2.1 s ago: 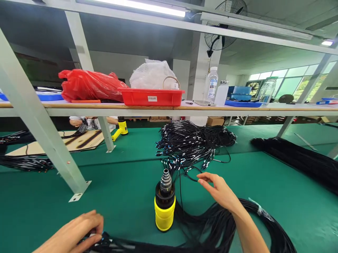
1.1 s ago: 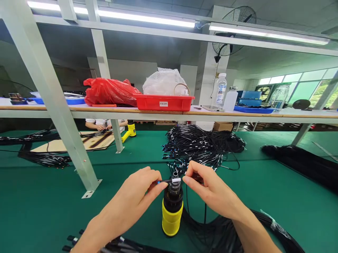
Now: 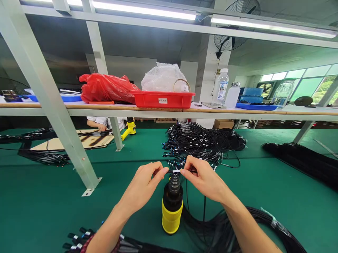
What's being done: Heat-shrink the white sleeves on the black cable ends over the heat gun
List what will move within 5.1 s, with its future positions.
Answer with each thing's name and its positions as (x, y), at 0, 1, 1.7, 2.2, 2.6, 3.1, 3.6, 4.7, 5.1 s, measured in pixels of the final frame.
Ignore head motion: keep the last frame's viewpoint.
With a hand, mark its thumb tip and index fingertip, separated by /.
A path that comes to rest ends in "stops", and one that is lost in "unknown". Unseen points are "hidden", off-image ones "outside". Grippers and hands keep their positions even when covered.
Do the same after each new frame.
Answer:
left hand: (169, 167)/(160, 181) (168, 165)/(163, 181) (168, 169)/(165, 174) (168, 168)/(163, 183) (167, 171)/(165, 175) (166, 168)/(164, 175) (166, 167)/(164, 175) (112, 241)/(121, 235) unknown
right hand: (182, 169)/(188, 176) (184, 170)/(184, 176) (184, 172)/(182, 174) (184, 171)/(183, 176) (184, 172)/(184, 176) (182, 171)/(185, 179) (183, 171)/(187, 180) (209, 193)/(207, 188) (213, 194)/(210, 189)

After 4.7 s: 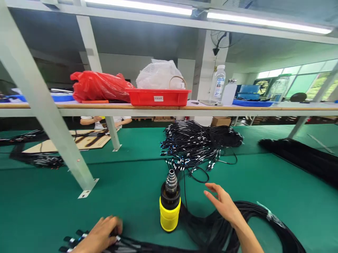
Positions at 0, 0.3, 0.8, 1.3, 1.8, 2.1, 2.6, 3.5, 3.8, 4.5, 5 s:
black cable with white sleeve: hidden hidden hidden (170, 182) (172, 174) (173, 170) stops
right hand: (206, 189)/(205, 185) (210, 191)/(208, 186) (198, 209)/(190, 196) (181, 181)/(185, 190) (179, 172)/(186, 177) (180, 169)/(185, 174) (179, 169)/(184, 173) (181, 167)/(180, 174) (180, 168)/(179, 175) (180, 169)/(178, 172) (181, 169)/(179, 171)

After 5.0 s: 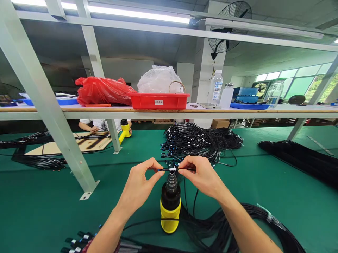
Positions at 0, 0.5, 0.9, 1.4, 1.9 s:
left hand: (164, 170)/(162, 172) (164, 166)/(157, 183) (164, 169)/(165, 173) (163, 169)/(162, 174) (163, 166)/(160, 175)

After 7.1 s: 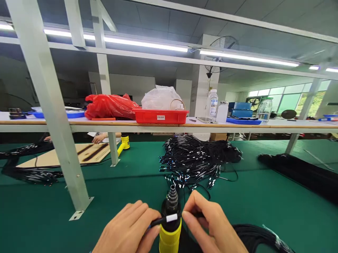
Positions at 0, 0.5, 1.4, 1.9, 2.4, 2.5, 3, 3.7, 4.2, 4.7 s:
black cable with white sleeve: (172, 218) (174, 193) (174, 184) (174, 183) (174, 184) (174, 183) (174, 185) stops
left hand: (162, 222)/(159, 226) (161, 189)/(153, 211) (166, 181)/(161, 194) (166, 181)/(161, 193) (165, 181)/(162, 190) (165, 182)/(163, 188) (163, 181)/(160, 197) (164, 181)/(161, 194) (163, 179)/(160, 197) (163, 180)/(157, 199)
right hand: (182, 210)/(187, 223) (181, 190)/(187, 197) (180, 183)/(186, 187) (181, 182)/(182, 192) (181, 183)/(179, 189) (182, 183)/(179, 189) (181, 183)/(181, 194) (180, 183)/(183, 196) stops

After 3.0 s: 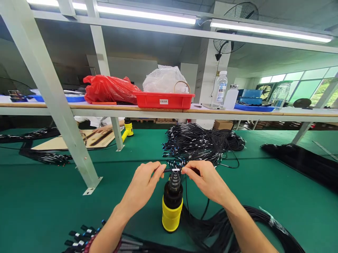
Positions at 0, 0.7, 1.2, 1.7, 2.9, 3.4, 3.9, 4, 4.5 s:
right hand: (183, 167)/(183, 177) (182, 168)/(185, 179) (183, 169)/(183, 179) (183, 168)/(184, 181) (199, 181)/(198, 179) (200, 193)/(198, 190) (201, 198)/(198, 196) (201, 200)/(197, 198) (203, 224)/(192, 210)

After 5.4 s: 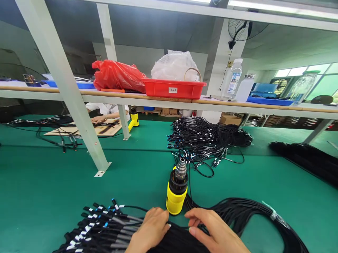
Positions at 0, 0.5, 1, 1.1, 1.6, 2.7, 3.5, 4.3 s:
black cable with white sleeve: hidden (153, 220) (158, 220) (170, 211) (188, 182) (185, 158) (185, 154) (185, 157)
left hand: (166, 225)/(168, 224) (150, 217)/(149, 223) (150, 227)/(158, 217) (160, 214)/(166, 211) (174, 188)/(179, 185) (176, 152)/(167, 167) (176, 155)/(171, 159) (177, 152)/(171, 163)
right hand: (192, 231)/(186, 218) (198, 227)/(191, 216) (191, 239)/(180, 213) (185, 236)/(174, 216) (200, 179)/(209, 191) (189, 156)/(198, 160) (190, 156)/(193, 164) (191, 158)/(192, 163)

